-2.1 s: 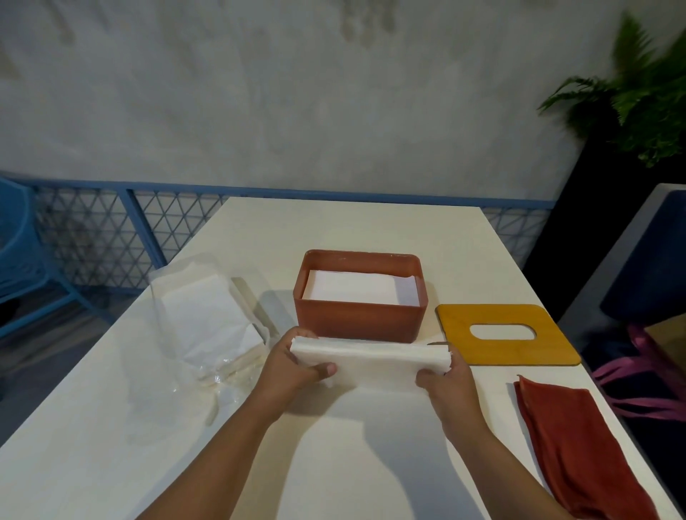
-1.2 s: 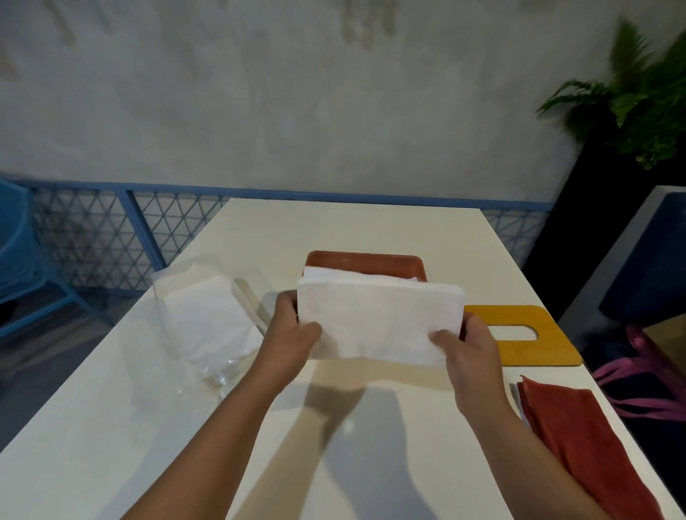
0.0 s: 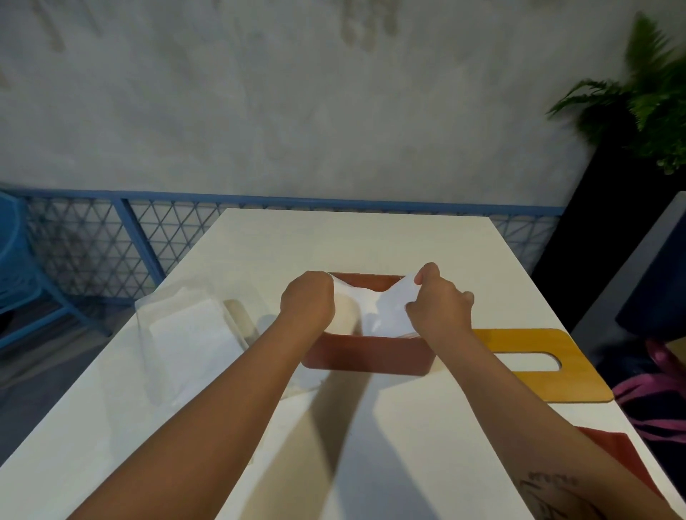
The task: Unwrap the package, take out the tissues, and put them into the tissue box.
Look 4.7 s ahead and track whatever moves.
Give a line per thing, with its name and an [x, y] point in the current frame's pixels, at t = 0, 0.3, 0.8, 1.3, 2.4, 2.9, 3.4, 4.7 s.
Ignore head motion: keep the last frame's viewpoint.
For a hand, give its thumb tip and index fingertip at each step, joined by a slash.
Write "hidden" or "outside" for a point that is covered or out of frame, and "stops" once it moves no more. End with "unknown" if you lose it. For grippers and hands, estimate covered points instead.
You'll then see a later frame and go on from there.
white tissue stack: hidden hidden hidden hidden hidden hidden [199, 384] [376, 405]
clear plastic tissue package: [190, 343] [190, 343] [190, 343] [190, 343] [199, 361] [199, 348] stops
left hand: [318, 297]/[326, 292] [314, 294]/[320, 287] [329, 317]/[330, 319] [332, 297]/[334, 297] [205, 456]/[187, 416] [197, 426]/[174, 384] [184, 396]/[175, 374] [328, 408]/[308, 396]
right hand: [419, 298]/[422, 278] [417, 301]/[418, 287] [402, 325]/[395, 311] [401, 310]/[396, 306] [247, 430]/[227, 425] [204, 398]/[193, 397] [216, 396]/[207, 397] [422, 393]/[422, 371]

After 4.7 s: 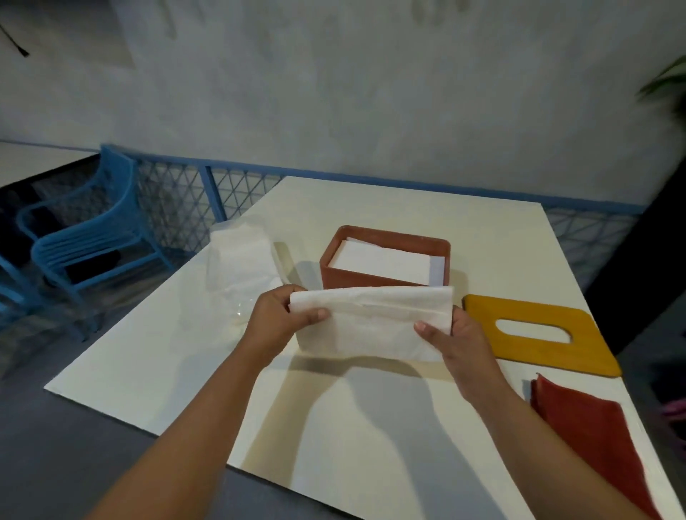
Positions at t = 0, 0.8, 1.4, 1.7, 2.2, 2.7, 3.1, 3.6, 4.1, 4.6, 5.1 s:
white tissue stack: [371, 322] [373, 349] [375, 373] [374, 374] [377, 374] [377, 372] [371, 368] [371, 346] [376, 342] [389, 267] [395, 262]
left hand: [331, 316]/[318, 305] [344, 335]/[335, 314] [349, 368]/[364, 343] [359, 413]/[373, 382] [367, 376]/[388, 333] [354, 352]/[358, 318] [342, 359]/[338, 315] [331, 328]/[330, 303] [335, 332]/[335, 313] [334, 247]/[332, 226] [346, 236]/[353, 226]
right hand: [412, 321]/[415, 303] [409, 357]/[426, 332] [397, 397]/[392, 367] [400, 427]/[391, 387] [404, 392]/[408, 355] [425, 356]/[423, 347] [400, 366]/[423, 349] [416, 340]/[415, 332] [419, 334]/[417, 321] [436, 256]/[449, 243] [433, 251]/[444, 230]

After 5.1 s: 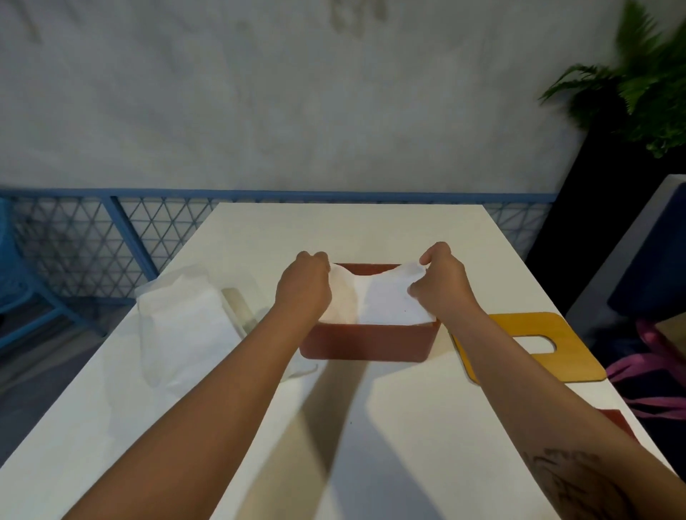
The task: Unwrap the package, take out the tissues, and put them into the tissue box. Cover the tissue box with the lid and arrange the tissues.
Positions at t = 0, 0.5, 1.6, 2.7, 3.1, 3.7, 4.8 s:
yellow slotted lid: [530, 346] [530, 346] [530, 346] [529, 348] [526, 348] [555, 288] [366, 286]
left hand: [318, 280]/[323, 265] [313, 279]/[322, 267] [384, 274]/[376, 262] [505, 344]/[475, 322] [508, 342]/[463, 312] [524, 271]/[479, 244] [312, 273]/[304, 259]
right hand: [419, 284]/[425, 259] [419, 285]/[421, 260] [420, 289]/[416, 281] [567, 338]/[576, 330] [564, 340]/[567, 339] [588, 277]/[614, 289] [401, 271]/[428, 275]

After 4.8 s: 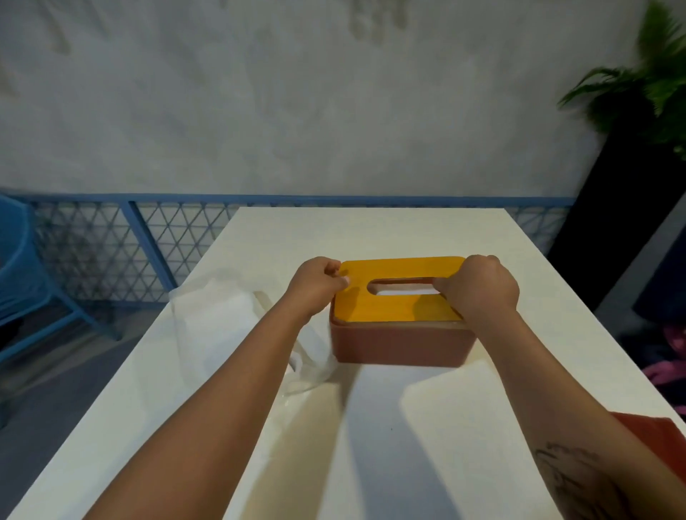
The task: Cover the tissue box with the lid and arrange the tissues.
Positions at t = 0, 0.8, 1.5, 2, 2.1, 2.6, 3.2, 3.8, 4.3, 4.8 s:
white tissue stack: [405, 291] [405, 291] [405, 291] [405, 291] [405, 291] [405, 291] [385, 296] [385, 297] [401, 292] [402, 289]
left hand: [349, 276]/[338, 261] [343, 288]/[341, 286] [344, 289]/[344, 289] [344, 289]/[338, 295] [365, 288]/[341, 290] [367, 287]/[339, 284] [364, 289]/[334, 286] [360, 289]/[333, 285] [365, 288]/[333, 286] [366, 290]/[332, 289]
right hand: [438, 274]/[465, 278] [436, 276]/[462, 280] [434, 277]/[461, 281] [435, 279]/[461, 284] [437, 279]/[460, 286] [435, 277]/[455, 293] [390, 294]/[376, 291] [391, 294]/[394, 299] [398, 274]/[404, 279] [400, 262]/[403, 271]

